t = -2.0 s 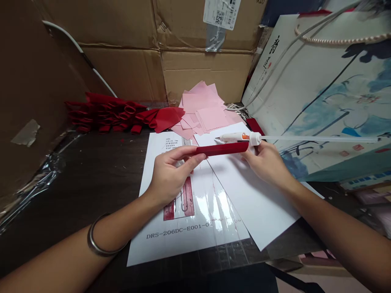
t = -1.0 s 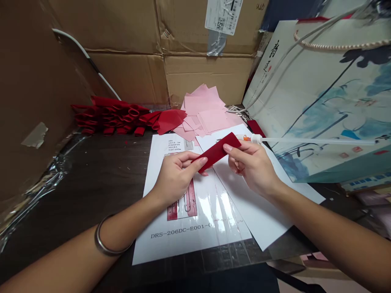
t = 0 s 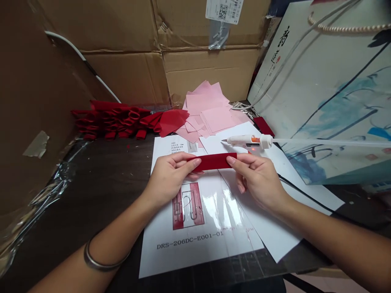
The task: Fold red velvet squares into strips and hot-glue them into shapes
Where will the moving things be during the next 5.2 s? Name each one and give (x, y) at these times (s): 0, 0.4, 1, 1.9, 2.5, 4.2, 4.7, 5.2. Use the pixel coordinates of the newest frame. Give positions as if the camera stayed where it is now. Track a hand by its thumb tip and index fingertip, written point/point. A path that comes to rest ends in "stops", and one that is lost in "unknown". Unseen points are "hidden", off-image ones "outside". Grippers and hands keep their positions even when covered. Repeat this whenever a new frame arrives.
folded red velvet strip: (213, 161) (205, 153) (208, 154) (209, 154) (204, 154) (200, 168) stops
left hand: (204, 160)/(201, 160) (202, 158)/(195, 158) (203, 154)/(198, 157) (204, 155)/(201, 154) (192, 148)/(195, 151) (202, 174)/(207, 162) (203, 176)/(208, 162) (206, 175)/(209, 161)
right hand: (226, 158)/(223, 166) (217, 150)/(215, 158) (220, 151)/(220, 158) (217, 158)/(212, 158) (220, 152)/(219, 167) unknown

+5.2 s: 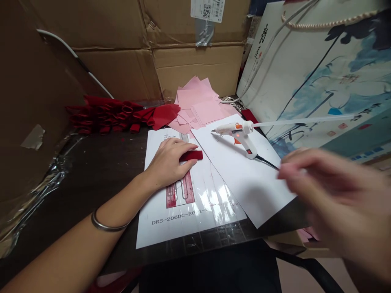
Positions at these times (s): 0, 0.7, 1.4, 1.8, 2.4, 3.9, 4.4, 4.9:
folded red velvet strip: (191, 155) (191, 155) (190, 155) (190, 158) (189, 158) (190, 156) (189, 156) (195, 144)
white hot glue gun: (239, 132) (239, 130) (230, 142) (225, 141) (223, 142) (237, 136) (223, 141) (238, 133)
left hand: (196, 160)/(199, 148) (196, 158)/(200, 149) (196, 156)/(199, 149) (193, 157)/(197, 157) (194, 159)/(198, 157) (194, 159)/(197, 156) (194, 160)/(198, 154) (193, 148)/(198, 143)
right hand: (268, 180)/(270, 177) (235, 130)/(238, 142) (223, 139)/(234, 161) (218, 145)/(233, 159) (217, 146)/(228, 156) (227, 139)/(241, 156) (221, 146)/(232, 156) (231, 137)/(235, 146)

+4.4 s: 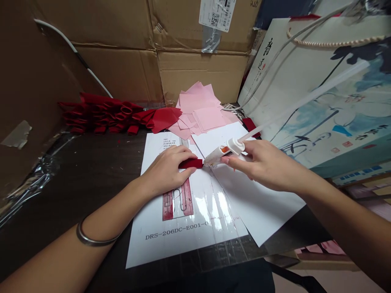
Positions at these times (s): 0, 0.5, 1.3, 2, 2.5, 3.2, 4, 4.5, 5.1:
folded red velvet strip: (190, 164) (197, 151) (210, 178) (210, 172) (213, 176) (214, 174) (213, 171) (210, 159) (210, 162)
white hot glue gun: (228, 151) (241, 142) stops
left hand: (195, 168)/(199, 162) (195, 156)/(201, 150) (202, 184)/(218, 166) (204, 179)/(216, 178) (204, 178)/(218, 179) (204, 173)/(217, 178) (208, 171)/(218, 174) (209, 174)/(218, 173) (206, 171)/(219, 171)
right hand: (226, 156)/(236, 167) (234, 147)/(237, 155) (218, 175)/(211, 173) (223, 178)/(215, 175) (225, 180)/(218, 181) (225, 174)/(219, 177) (222, 172)/(220, 173) (223, 175)/(218, 176) (221, 171)/(218, 173)

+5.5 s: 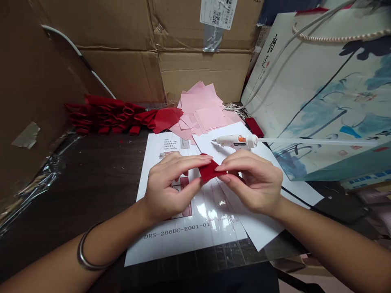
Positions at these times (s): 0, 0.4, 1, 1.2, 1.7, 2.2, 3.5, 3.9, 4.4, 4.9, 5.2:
folded red velvet strip: (208, 169) (207, 171) (208, 179) (210, 188) (207, 194) (207, 197) (209, 198) (209, 205) (210, 205) (207, 160) (199, 167)
left hand: (204, 177)/(213, 162) (194, 171)/(213, 160) (207, 176)/(207, 168) (203, 172)/(204, 179) (205, 176)/(208, 182) (205, 178)/(208, 185) (211, 177)/(208, 188) (210, 176)/(205, 186) (208, 174)/(203, 186) (206, 166)/(200, 163) (205, 165)/(199, 168)
right hand: (219, 176)/(216, 172) (215, 183)/(214, 160) (214, 168)/(216, 169) (210, 171)/(210, 174) (210, 175)/(213, 180) (211, 179)/(211, 186) (212, 176)/(223, 189) (209, 176)/(225, 191) (211, 177)/(221, 191) (221, 154)/(219, 157) (214, 162)/(215, 167)

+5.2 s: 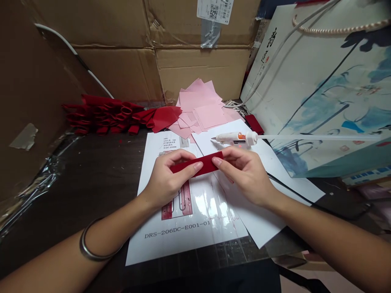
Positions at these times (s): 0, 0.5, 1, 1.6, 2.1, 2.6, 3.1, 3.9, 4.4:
folded red velvet strip: (198, 165) (198, 166) (197, 166) (197, 165) (199, 165) (199, 163) (200, 162) (202, 158) (200, 154)
left hand: (204, 164)/(199, 166) (204, 165)/(199, 162) (202, 162)/(197, 161) (202, 162)/(196, 159) (201, 161)/(197, 159) (197, 155)/(193, 156) (197, 155)/(194, 155) (198, 154)/(195, 156) (191, 149)/(190, 156)
right hand: (213, 160)/(214, 165) (212, 163)/(212, 165) (212, 164)/(212, 170) (210, 166)/(208, 171) (216, 157)/(211, 171) (211, 163)/(208, 161) (209, 166)/(205, 164) (219, 151)/(215, 165) (213, 154)/(206, 159)

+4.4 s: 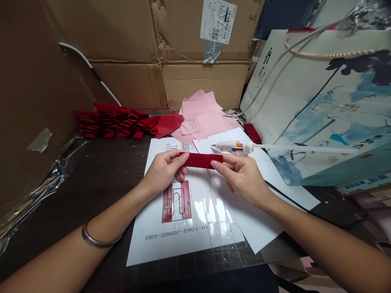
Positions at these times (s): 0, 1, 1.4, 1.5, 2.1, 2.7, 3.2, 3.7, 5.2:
folded red velvet strip: (200, 160) (117, 99) hidden hidden hidden hidden hidden hidden hidden
red velvet square: (169, 124) (169, 124) (169, 124) (169, 124) (171, 122) (168, 109) (203, 161) (201, 165) (198, 164)
left hand: (192, 155)/(192, 162) (116, 97)/(115, 103) (149, 113)/(144, 110) (166, 128)/(160, 123) (163, 131)/(162, 129) (165, 111)/(165, 112) (185, 152)/(184, 157) (193, 156)/(186, 152) (196, 163)/(194, 162)
right hand: (213, 161)/(206, 165) (207, 170)/(200, 165) (206, 175)/(199, 174) (205, 175)/(199, 179) (206, 175)/(203, 182) (205, 175)/(201, 178) (209, 163)/(209, 160) (206, 173)/(201, 168) (213, 167)/(214, 148)

